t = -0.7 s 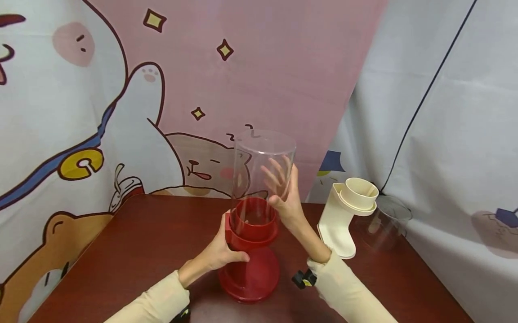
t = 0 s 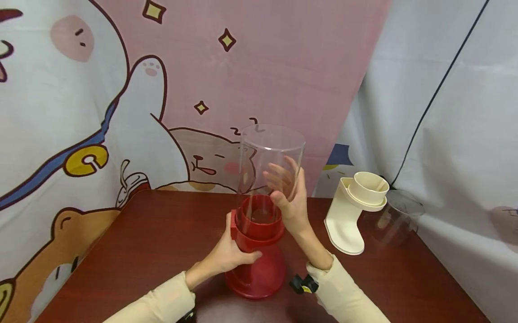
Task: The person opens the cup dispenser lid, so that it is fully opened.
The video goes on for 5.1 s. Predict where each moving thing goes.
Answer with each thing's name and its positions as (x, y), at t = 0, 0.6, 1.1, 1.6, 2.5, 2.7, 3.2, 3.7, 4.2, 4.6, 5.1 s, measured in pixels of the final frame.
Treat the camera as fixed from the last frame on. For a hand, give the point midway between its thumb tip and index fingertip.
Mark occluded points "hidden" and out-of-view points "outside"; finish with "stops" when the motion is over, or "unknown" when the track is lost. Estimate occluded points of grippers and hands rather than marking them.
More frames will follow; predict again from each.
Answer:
clear plastic cylindrical dispenser lid: (268, 181) (267, 181) (265, 182) (265, 184) (265, 185) (269, 185) (271, 186) (265, 184) (273, 174) (300, 146) (301, 159)
right hand: (286, 174) (283, 180) (282, 170) (282, 180) (280, 185) (284, 182) (285, 177) (281, 170) (292, 156) (316, 135) (313, 149)

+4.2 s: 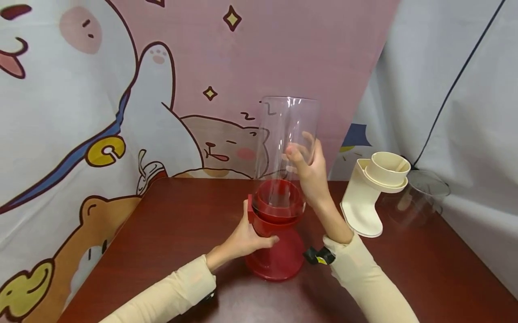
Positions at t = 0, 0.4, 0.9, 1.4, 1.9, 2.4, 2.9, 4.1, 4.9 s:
clear plastic cylindrical dispenser lid: (285, 157) (312, 126) (314, 141) (300, 166) (300, 170) (306, 182) stops
red cup dispenser base: (275, 230) (276, 229) (275, 229) (276, 229) (276, 229) (276, 230) (276, 229) (268, 233) (263, 233)
left hand: (276, 217) (276, 216) (277, 217) (277, 217) (277, 217) (277, 217) (269, 213) (251, 195) (245, 198)
right hand: (303, 137) (329, 114) (326, 130) (308, 161) (311, 171) (313, 186) (338, 173) (292, 191) (291, 199)

